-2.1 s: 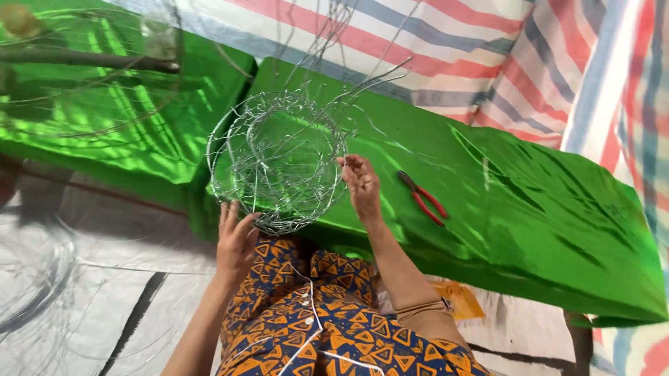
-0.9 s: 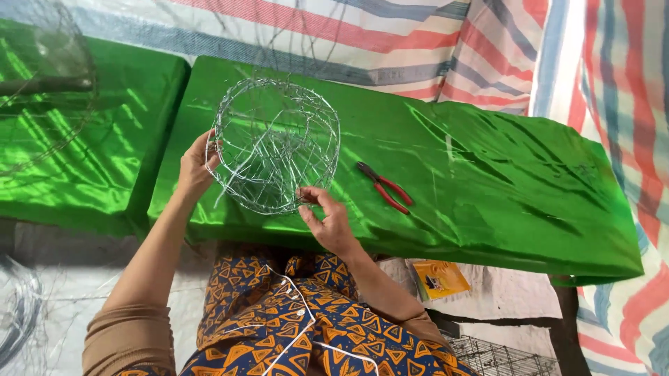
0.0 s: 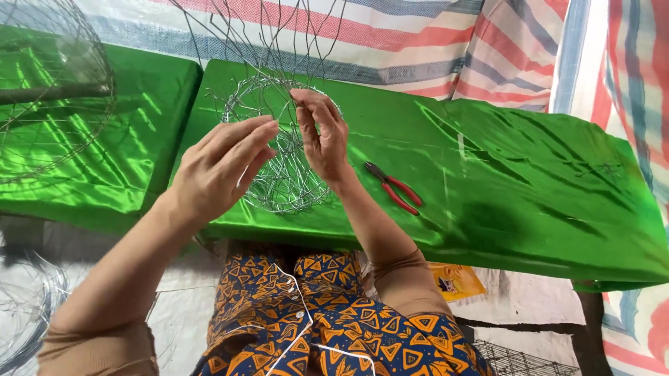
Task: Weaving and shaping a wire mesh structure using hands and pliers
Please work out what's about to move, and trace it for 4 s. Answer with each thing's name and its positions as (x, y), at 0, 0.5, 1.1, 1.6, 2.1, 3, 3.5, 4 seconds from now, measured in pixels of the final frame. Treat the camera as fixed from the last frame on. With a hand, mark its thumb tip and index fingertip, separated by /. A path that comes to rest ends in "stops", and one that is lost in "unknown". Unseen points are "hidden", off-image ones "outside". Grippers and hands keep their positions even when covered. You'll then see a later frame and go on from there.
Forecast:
silver wire mesh basket: (282, 141) (287, 150) (286, 155) (279, 137) (275, 138) (289, 141) stops
left hand: (271, 142)/(275, 126) (305, 45)/(303, 6) (338, 36)/outside (328, 149)/(324, 126) (327, 142)/(321, 110) (335, 117)/(333, 115) (347, 127)/(349, 105) (344, 121)/(353, 102)
right hand: (300, 109)/(292, 97) (299, 117)/(299, 105) (316, 107)/(315, 99) (325, 96)/(327, 89) (324, 102)/(328, 91) (383, 44)/(378, 30) (392, 65)/(388, 68) (399, 63)/(396, 36)

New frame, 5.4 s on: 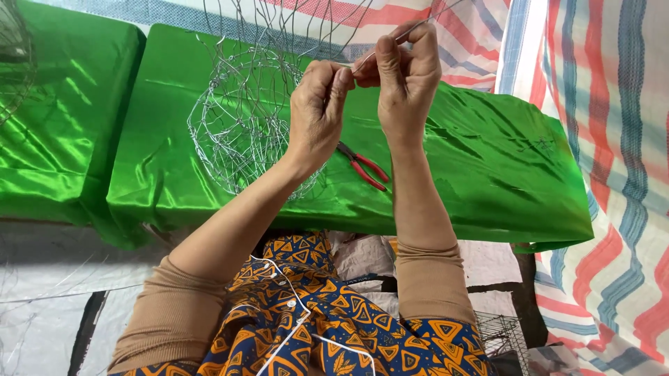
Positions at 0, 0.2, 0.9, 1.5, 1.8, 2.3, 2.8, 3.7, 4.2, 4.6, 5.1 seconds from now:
left hand: (349, 73)/(351, 84) (352, 72)/(347, 94) (369, 74)/(371, 56) (355, 106)/(365, 72) (293, 151)/(300, 137) (232, 139)/(236, 123) (261, 141)/(261, 120) (274, 121)/(280, 105) (290, 69)/(281, 86) (286, 83)/(284, 69) (266, 107)/(269, 100)
right hand: (380, 44)/(391, 40) (383, 40)/(396, 35) (440, 26)/(425, 26) (430, 7)/(418, 2) (406, 28)/(414, 4) (295, 100)/(291, 90) (277, 93)/(278, 97) (294, 93)/(290, 114) (305, 103)/(306, 122) (296, 98)/(293, 96) (293, 83)/(296, 81)

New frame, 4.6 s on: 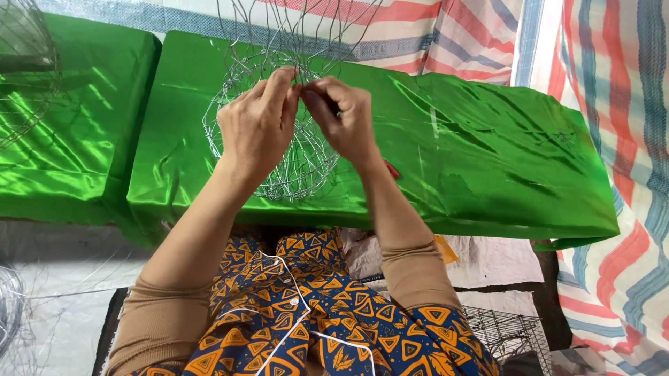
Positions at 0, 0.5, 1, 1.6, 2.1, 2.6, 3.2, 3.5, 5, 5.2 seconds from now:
silver wire mesh basket: (280, 127) (275, 117) (268, 124) (286, 120) (304, 107) (305, 101) (287, 92) (286, 91) (259, 101) (260, 105)
left hand: (293, 82)/(290, 68) (274, 107)/(276, 99) (217, 160)/(188, 131) (258, 170)/(233, 139) (282, 163)/(257, 128) (270, 143)/(249, 119) (240, 118)/(228, 101) (250, 125)/(229, 103) (217, 146)/(202, 127) (214, 147)/(203, 129)
right hand: (303, 97)/(300, 95) (300, 82)/(303, 80) (327, 127)/(350, 99) (338, 148)/(353, 122) (360, 125)/(371, 103) (349, 140)/(368, 117) (320, 132)/(339, 107) (318, 133)/(337, 107) (284, 179)/(291, 151) (285, 185)/(283, 165)

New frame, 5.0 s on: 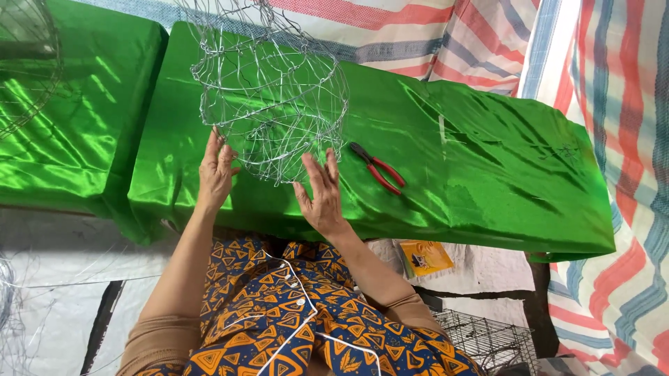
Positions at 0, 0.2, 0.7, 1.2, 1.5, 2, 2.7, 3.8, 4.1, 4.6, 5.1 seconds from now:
silver wire mesh basket: (272, 102) (272, 106) (269, 111) (261, 110) (254, 113) (247, 118) (253, 135) (231, 128) (269, 95) (301, 95) (299, 104)
left hand: (227, 145)/(212, 125) (223, 146)/(212, 127) (214, 140)/(208, 123) (205, 146)/(208, 135) (193, 148)/(207, 142) (179, 153)/(194, 136) (172, 159)/(197, 143) (151, 136)/(189, 112) (166, 118)/(194, 91) (241, 146)/(248, 123) (273, 173)/(274, 152)
right hand: (293, 182)/(302, 154) (293, 188)/(293, 168) (321, 163)/(342, 135) (302, 182)/(320, 150) (298, 183)/(308, 155) (312, 174)/(339, 144) (313, 185)/(310, 180) (280, 208)/(280, 186) (338, 156)/(346, 126) (370, 108)/(360, 92) (375, 103)/(371, 99)

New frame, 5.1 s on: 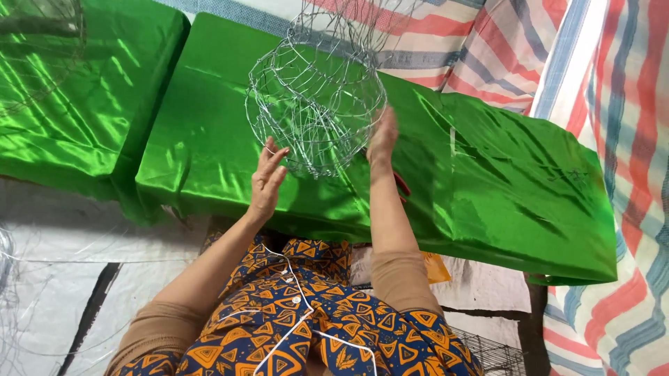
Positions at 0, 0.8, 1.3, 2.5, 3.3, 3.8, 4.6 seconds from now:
silver wire mesh basket: (317, 102) (325, 109) (326, 110) (325, 101) (330, 98) (334, 96) (341, 102)
left hand: (286, 169)/(289, 148) (299, 188)/(305, 177) (276, 123)/(260, 90) (277, 151)/(289, 139) (264, 116)/(265, 90) (284, 135)/(285, 119) (324, 99)/(323, 76)
right hand: (391, 108)/(386, 104) (338, 131)/(366, 99) (348, 131)/(376, 99) (383, 94)/(388, 58) (392, 102)/(402, 78) (398, 86)/(399, 61) (385, 110)/(404, 87)

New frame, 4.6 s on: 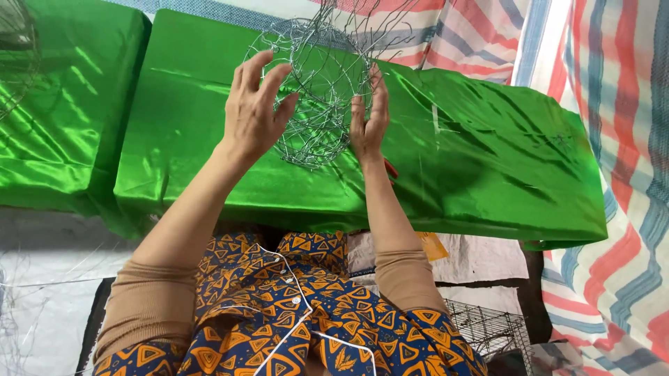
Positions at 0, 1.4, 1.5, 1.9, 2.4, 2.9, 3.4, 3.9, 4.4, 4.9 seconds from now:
left hand: (293, 90)/(288, 66) (304, 84)/(295, 80) (296, 81)/(294, 80) (299, 83)/(305, 79) (300, 89)/(302, 77) (294, 87)/(307, 72) (314, 86)/(300, 77) (307, 81)/(302, 69) (307, 92)/(307, 84) (314, 78)/(300, 85)
right hand: (358, 96)/(375, 70) (354, 94)/(367, 67) (353, 95)/(367, 67) (354, 93)/(370, 65) (352, 90)/(368, 64) (349, 89)/(364, 64) (350, 90)/(365, 65) (350, 90)/(365, 64) (351, 88)/(369, 63) (306, 103)/(317, 93)

